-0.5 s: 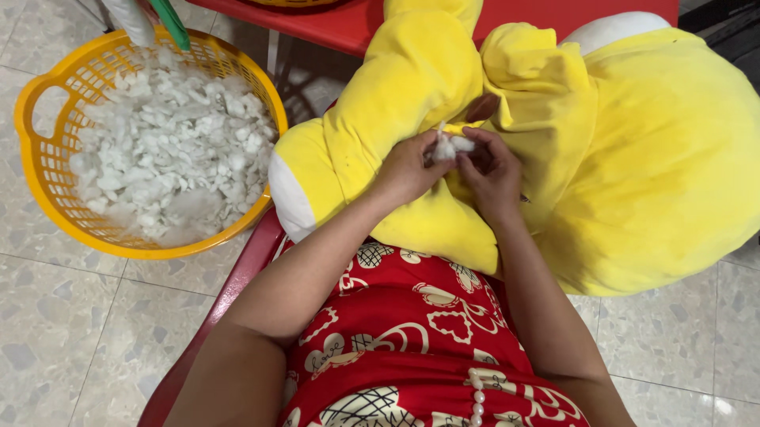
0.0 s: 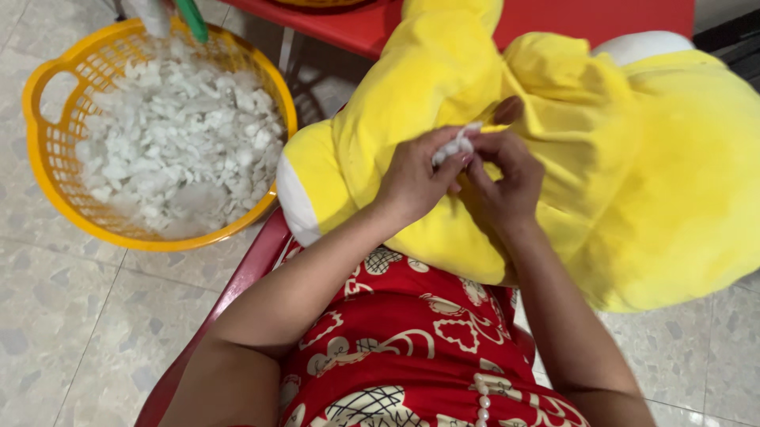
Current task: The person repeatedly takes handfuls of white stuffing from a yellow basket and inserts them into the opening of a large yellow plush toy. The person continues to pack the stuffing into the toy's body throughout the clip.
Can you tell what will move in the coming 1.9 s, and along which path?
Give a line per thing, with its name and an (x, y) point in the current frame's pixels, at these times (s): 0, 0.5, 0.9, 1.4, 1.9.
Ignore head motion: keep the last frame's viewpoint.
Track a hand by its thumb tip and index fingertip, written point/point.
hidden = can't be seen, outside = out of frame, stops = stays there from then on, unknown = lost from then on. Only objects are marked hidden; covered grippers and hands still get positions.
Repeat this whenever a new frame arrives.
small clump of white stuffing: (455, 145) (209, 91) (204, 143) hidden hidden
left hand: (465, 156)/(471, 130) (224, 90)/(222, 72) (210, 142)/(194, 130) (244, 164)/(158, 144) (243, 105)/(196, 60)
right hand: (465, 150)/(469, 140) (229, 92)/(224, 84) (224, 143)/(213, 132) (245, 158)/(221, 117) (252, 149)/(240, 109)

